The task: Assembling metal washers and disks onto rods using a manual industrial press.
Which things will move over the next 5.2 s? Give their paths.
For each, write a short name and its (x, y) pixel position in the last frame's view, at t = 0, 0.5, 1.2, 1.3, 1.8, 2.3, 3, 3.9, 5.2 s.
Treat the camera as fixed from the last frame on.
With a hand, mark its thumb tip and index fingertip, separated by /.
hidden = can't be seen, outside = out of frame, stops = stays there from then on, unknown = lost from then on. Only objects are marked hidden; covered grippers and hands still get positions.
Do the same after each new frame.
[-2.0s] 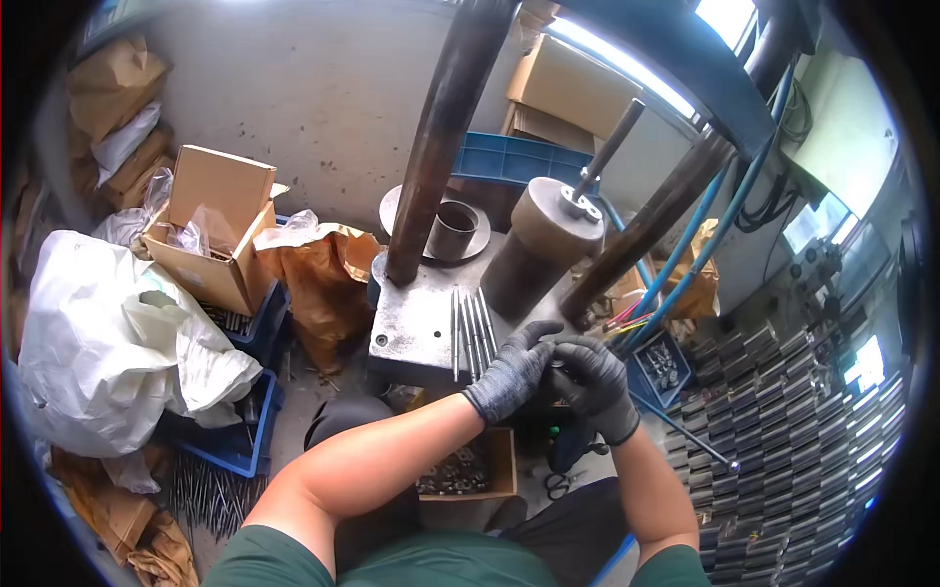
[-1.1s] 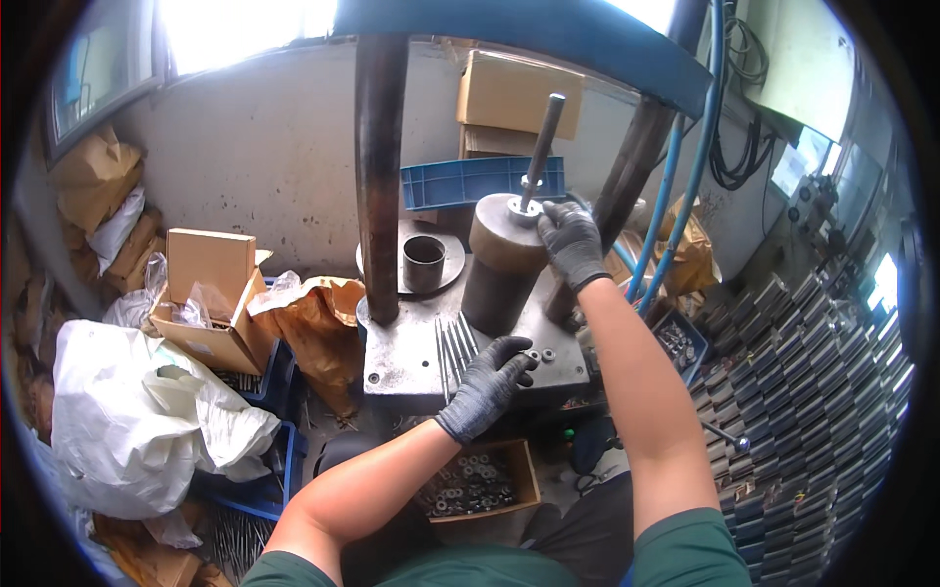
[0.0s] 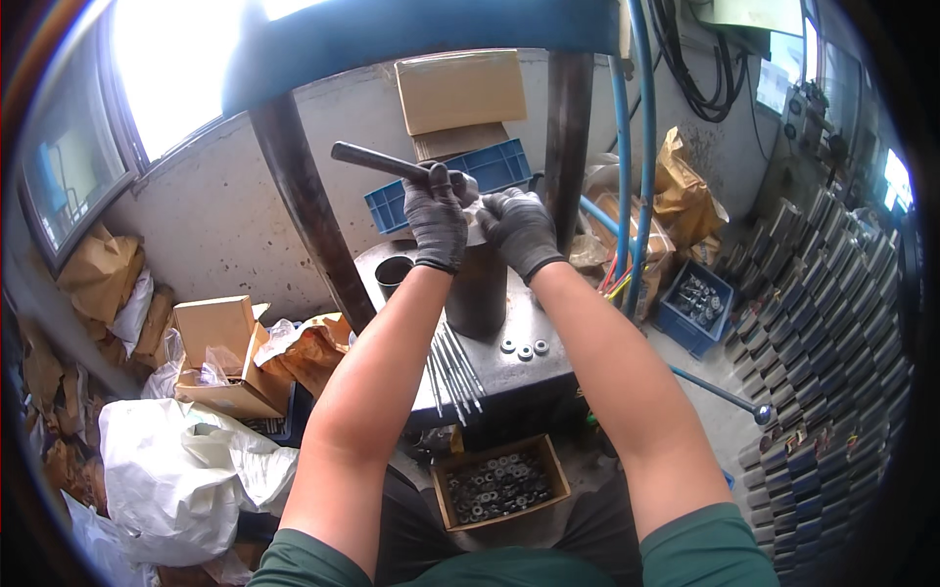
dark metal sleeve tube: (380, 161) (390, 151) (465, 102) stops
steel rod with fitted disks: (460, 186) (466, 188) (484, 187) stops
blue press lever with ball knob: (717, 389) (717, 389) (654, 366) (678, 373) (683, 377) (685, 395) (687, 398) (695, 366) (685, 396)
left hand: (439, 156)/(440, 161) (446, 158)/(449, 167) (493, 140)/(482, 149) stops
right hand: (482, 210)/(489, 202) (481, 210)/(490, 191) (650, 373)/(654, 366) (697, 387)/(704, 382) (708, 409)/(711, 393) (712, 454)/(704, 441) (712, 461)/(709, 452) (745, 354)/(737, 325) (710, 462)/(705, 450)

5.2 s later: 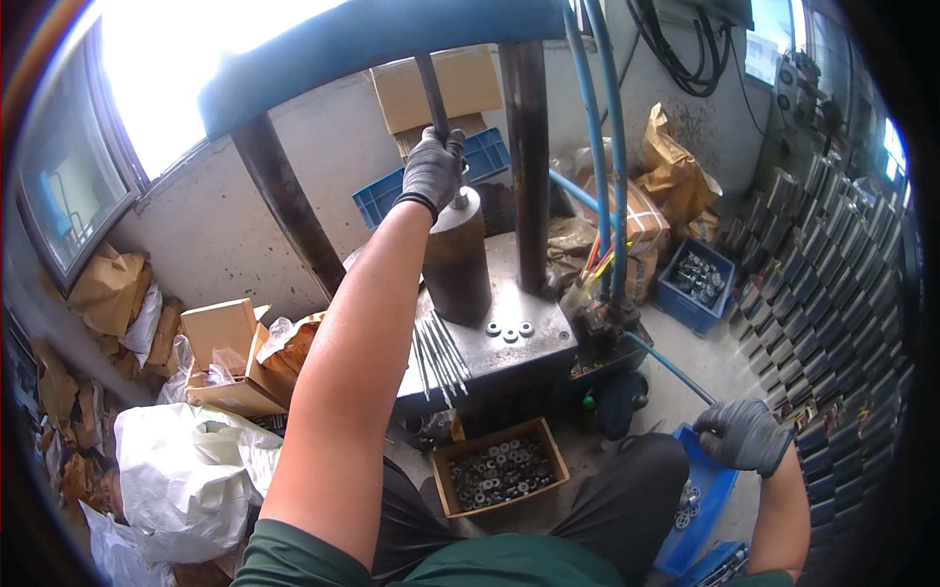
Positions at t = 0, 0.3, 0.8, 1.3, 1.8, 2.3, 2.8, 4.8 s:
dark metal sleeve tube: (432, 94) (431, 93) (432, 92) (435, 94) (434, 93) (433, 94) (424, 103) (623, 351)
steel rod with fitted disks: (455, 176) (456, 177) (457, 177) (459, 177) (458, 177) (459, 176) (458, 176) (614, 428)
blue press lever with ball knob: (677, 373) (677, 373) (676, 372) (675, 369) (675, 367) (674, 291) (670, 292) (690, 353)
left hand: (460, 129)/(450, 139) (459, 130)/(451, 139) (459, 130)/(450, 137) (464, 130)/(453, 141) (461, 130)/(450, 137) (460, 129)/(450, 139) (458, 141)/(453, 144) (497, 434)/(511, 409)
right hand: (705, 441)/(700, 429) (707, 438)/(701, 426) (706, 439)/(701, 431) (708, 437)/(702, 426) (713, 423)/(706, 412) (693, 193)/(694, 186) (695, 202)/(694, 197) (652, 408)/(617, 411)

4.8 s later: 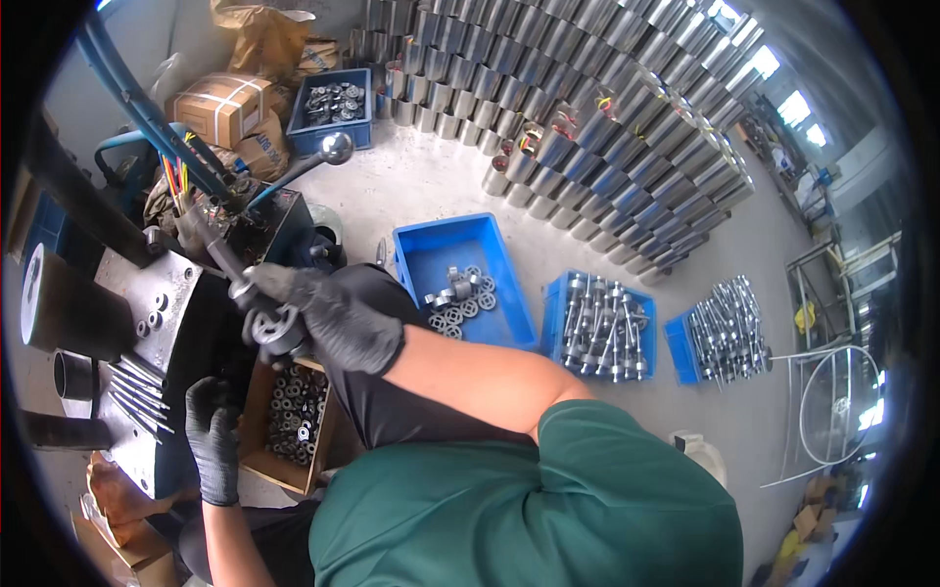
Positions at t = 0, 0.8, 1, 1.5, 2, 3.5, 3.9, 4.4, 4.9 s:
dark metal sleeve tube: (214, 244) hidden hidden hidden hidden (142, 369) stops
steel rod with fitted disks: (267, 320) (651, 328) (658, 338) (653, 344) hidden hidden hidden hidden hidden
thin steel rod: hidden hidden hidden hidden hidden (122, 417) (107, 398) (123, 343) (161, 340)
small metal washer: (162, 302) (162, 302) (162, 302) (162, 302) hidden (183, 282) (178, 287) (147, 286) (143, 293)
left hand: (225, 413)/(213, 380) (264, 425)/(261, 405) (266, 423)/(264, 405) (253, 434)/(249, 417) (258, 443)/(253, 430) (118, 416)/(108, 405) (109, 397)/(103, 394) (149, 385)/(147, 377) (179, 394)/(169, 387)
right hand: (265, 273)/(248, 306) (643, 331)/(642, 336) (652, 346)/(652, 352) (663, 362)/(662, 365) (616, 320)/(620, 322) (190, 291)/(188, 281) (179, 291)/(179, 279) (150, 277)/(147, 270) (143, 283)/(141, 276)

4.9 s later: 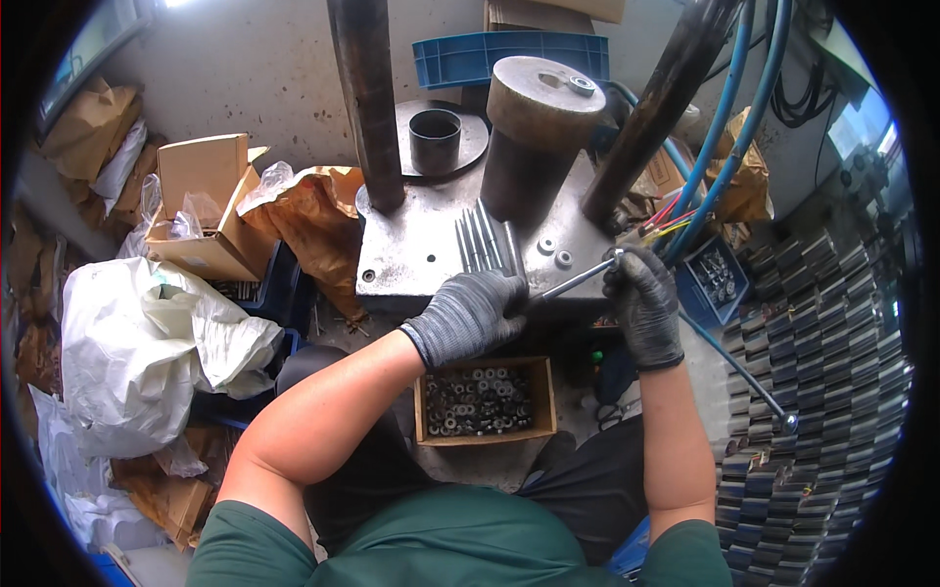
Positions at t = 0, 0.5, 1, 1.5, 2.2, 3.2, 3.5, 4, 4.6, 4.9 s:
thin steel rod: (567, 285) (569, 286) (580, 285) (651, 284) (601, 500) (584, 497) (584, 496) (597, 502) (612, 509) (622, 500)
small metal washer: (614, 258) (586, 277) (566, 289) (660, 274) hidden hidden hidden hidden hidden hidden
left hand: (521, 319)/(514, 300) (521, 319)/(514, 299) (532, 317)/(526, 298) (449, 233)/(442, 219) (431, 219)/(427, 203) (424, 217)/(420, 200) (421, 217)/(416, 202) (422, 220)/(416, 206) (443, 227)/(439, 214) (435, 222)/(431, 208)
right hand: (627, 259)/(620, 245) (597, 284)/(596, 250) (573, 285)/(559, 267) (645, 276)/(635, 272) (621, 494)/(615, 495) (583, 490)/(587, 483) (577, 487)/(589, 482) (587, 474)/(584, 476) (604, 496)/(605, 494) (620, 504)/(620, 489)

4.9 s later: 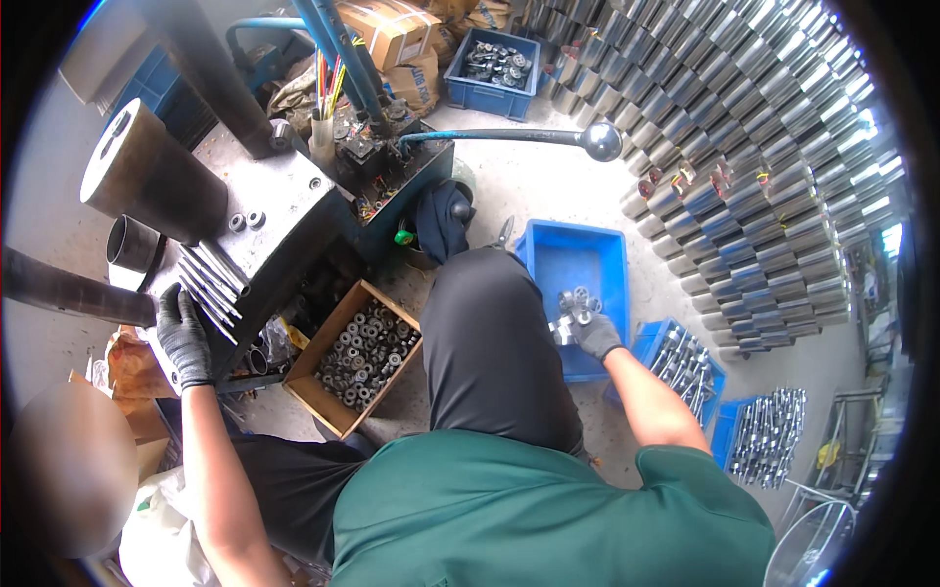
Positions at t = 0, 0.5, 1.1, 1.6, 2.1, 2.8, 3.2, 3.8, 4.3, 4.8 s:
dark metal sleeve tube: (226, 263) (226, 263) (226, 263) (226, 263) (223, 259) (68, 106) (87, 63) (90, 56) stops
blue press lever with ball knob: (507, 135) (507, 135) (507, 135) (468, 134) (451, 140) (449, 138) (446, 140) (482, 170) stops
thin steel rod: (579, 320) (670, 268) (319, 289) (318, 280) (293, 283) (101, 137) (107, 107) (110, 101) stops
small metal washer: hidden (655, 277) (336, 301) (323, 282) (279, 274) (93, 131) (102, 99) (105, 94) stops
spoked metal disk: (564, 332) (617, 300) (392, 345) (380, 311) (333, 301) (121, 150) hidden hidden hidden hidden
left hand: (181, 292)/(176, 283) (208, 293)/(204, 274) (371, 307)/(375, 303) (357, 285)/(359, 287) (298, 274)/(309, 276) (108, 132)/(104, 123) (119, 104)/(117, 108) (115, 99)/(117, 101) stops
right hand: (579, 326)/(569, 312) (603, 293)/(589, 262) (453, 189)/(436, 190) (549, 126)/(534, 100) (523, 147)/(522, 129) (518, 151)/(504, 135) (515, 174)/(493, 144) (547, 253)/(545, 232) (547, 253)/(564, 245) (551, 249)/(555, 238)

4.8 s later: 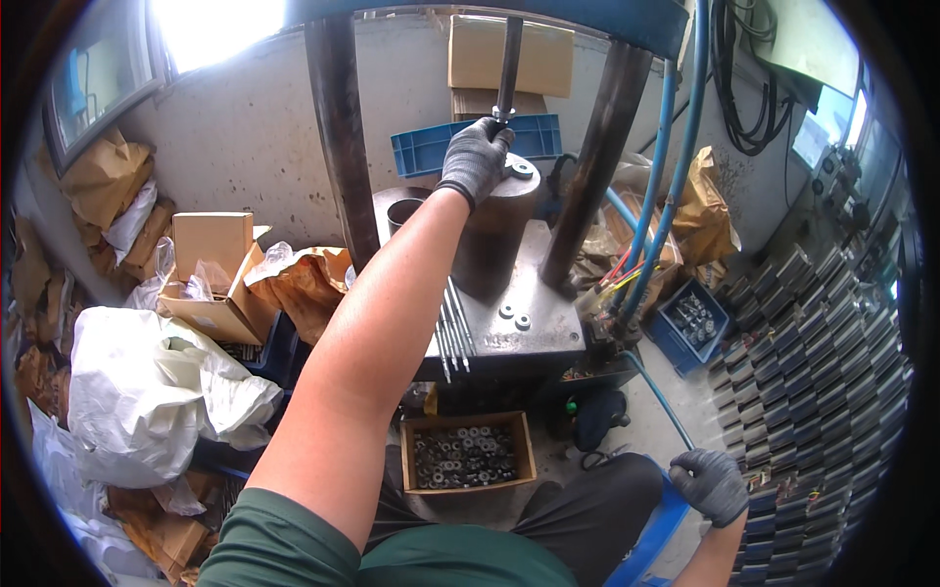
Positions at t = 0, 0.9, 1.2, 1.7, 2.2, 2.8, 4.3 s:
blue press lever with ball knob: (662, 404) (685, 382) (695, 331) (668, 410) (667, 396) (666, 394) (668, 384)
thin steel rod: (501, 125) (502, 133) (500, 139) stops
left hand: (509, 131)/(502, 130) (515, 128)/(498, 125) (493, 119)/(491, 118) (503, 110)/(510, 120) (497, 113)/(504, 124) (495, 120)/(504, 124) (492, 122)/(505, 127)
right hand: (673, 473)/(677, 468) (734, 386)/(731, 373) (758, 256)/(758, 243) (675, 488)/(676, 480) (689, 462)/(687, 451) (692, 459)/(690, 446) (710, 435)/(704, 422)

